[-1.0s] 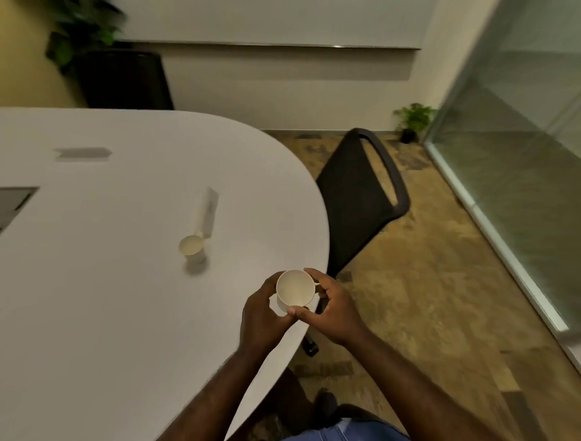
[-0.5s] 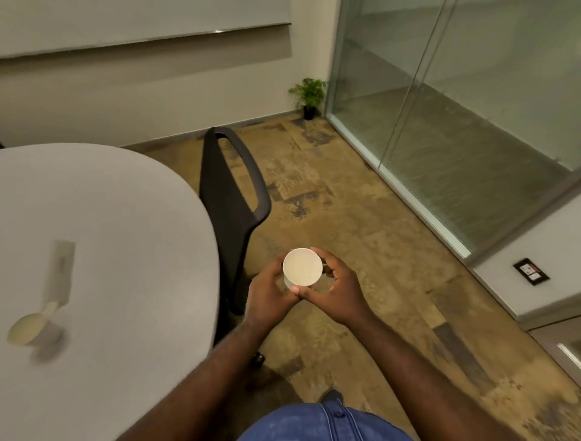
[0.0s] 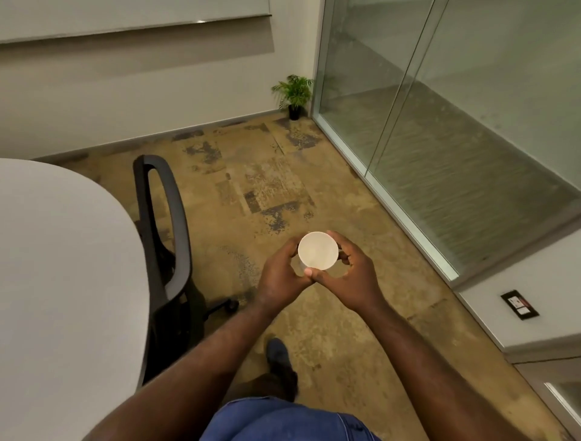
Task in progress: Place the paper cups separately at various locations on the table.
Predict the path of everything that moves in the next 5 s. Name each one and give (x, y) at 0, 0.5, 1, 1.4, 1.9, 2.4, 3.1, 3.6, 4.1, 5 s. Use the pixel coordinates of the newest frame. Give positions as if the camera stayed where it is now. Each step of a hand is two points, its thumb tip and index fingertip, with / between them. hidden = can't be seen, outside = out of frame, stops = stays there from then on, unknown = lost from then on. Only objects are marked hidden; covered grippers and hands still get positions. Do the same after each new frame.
white paper cup: (318, 252) (305, 149) (265, 90) (220, 77) (151, 63) (87, 55) outside outside outside outside
left hand: (323, 265)/(311, 232) (309, 161)/(298, 139) (269, 99)/(255, 82) (225, 83)/(207, 72) (159, 71)/(141, 61) (99, 62)/(73, 55) (14, 82)/outside outside outside outside
right hand: (307, 265)/(327, 225) (297, 156)/(312, 132) (264, 92)/(263, 77) (221, 80)/(213, 66) (155, 65)/(144, 53) (93, 53)/(73, 47) (7, 70)/outside outside outside outside

